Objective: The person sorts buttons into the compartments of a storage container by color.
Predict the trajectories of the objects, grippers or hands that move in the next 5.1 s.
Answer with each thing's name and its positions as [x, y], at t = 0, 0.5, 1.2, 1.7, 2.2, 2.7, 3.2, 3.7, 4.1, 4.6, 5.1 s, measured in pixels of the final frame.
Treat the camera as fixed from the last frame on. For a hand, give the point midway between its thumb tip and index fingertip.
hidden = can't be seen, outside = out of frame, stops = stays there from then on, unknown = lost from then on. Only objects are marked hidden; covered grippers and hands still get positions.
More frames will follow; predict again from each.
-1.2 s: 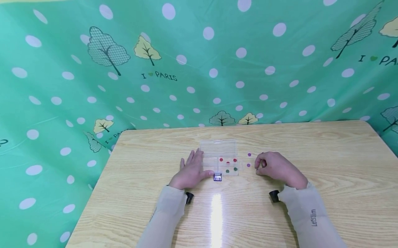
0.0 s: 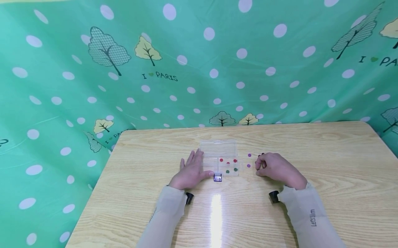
right hand: [256, 174] [255, 173] [253, 169] [248, 168] [244, 165] [237, 164] [231, 165] [225, 165] [221, 167] [220, 168] [218, 170]

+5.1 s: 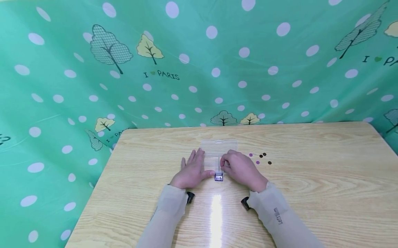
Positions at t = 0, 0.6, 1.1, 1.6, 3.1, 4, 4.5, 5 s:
right hand: [220, 169] [220, 169] [222, 167] [230, 164] [262, 164] [268, 165] stops

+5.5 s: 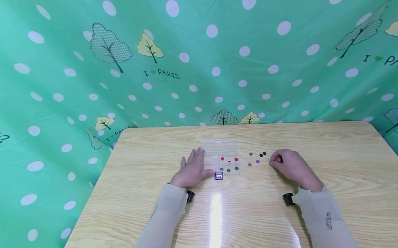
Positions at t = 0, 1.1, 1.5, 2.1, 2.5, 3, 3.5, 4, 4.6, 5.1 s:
right hand: [270, 165] [258, 162] [250, 159] [240, 158] [232, 159] [226, 158] [218, 158] [214, 158] stops

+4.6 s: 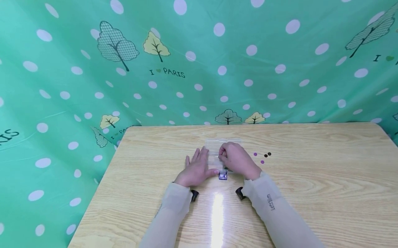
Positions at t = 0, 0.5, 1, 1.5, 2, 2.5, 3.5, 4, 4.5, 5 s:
right hand: [218, 158] [218, 158] [223, 156] [232, 154] [242, 151] [251, 151] [267, 149] [272, 151] [268, 154] [269, 154]

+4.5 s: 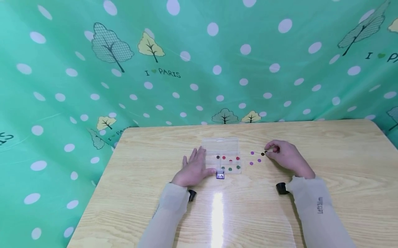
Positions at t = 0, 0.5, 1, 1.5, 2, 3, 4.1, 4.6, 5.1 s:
right hand: [265, 152] [265, 152] [267, 153] [267, 152] [266, 152] [266, 152] [256, 148] [245, 149] [231, 153]

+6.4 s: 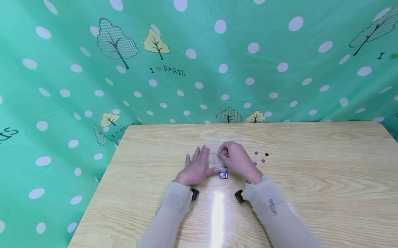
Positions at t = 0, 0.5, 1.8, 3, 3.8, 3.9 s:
right hand: [217, 156] [214, 157] [213, 158] [228, 154] [258, 151] [261, 152]

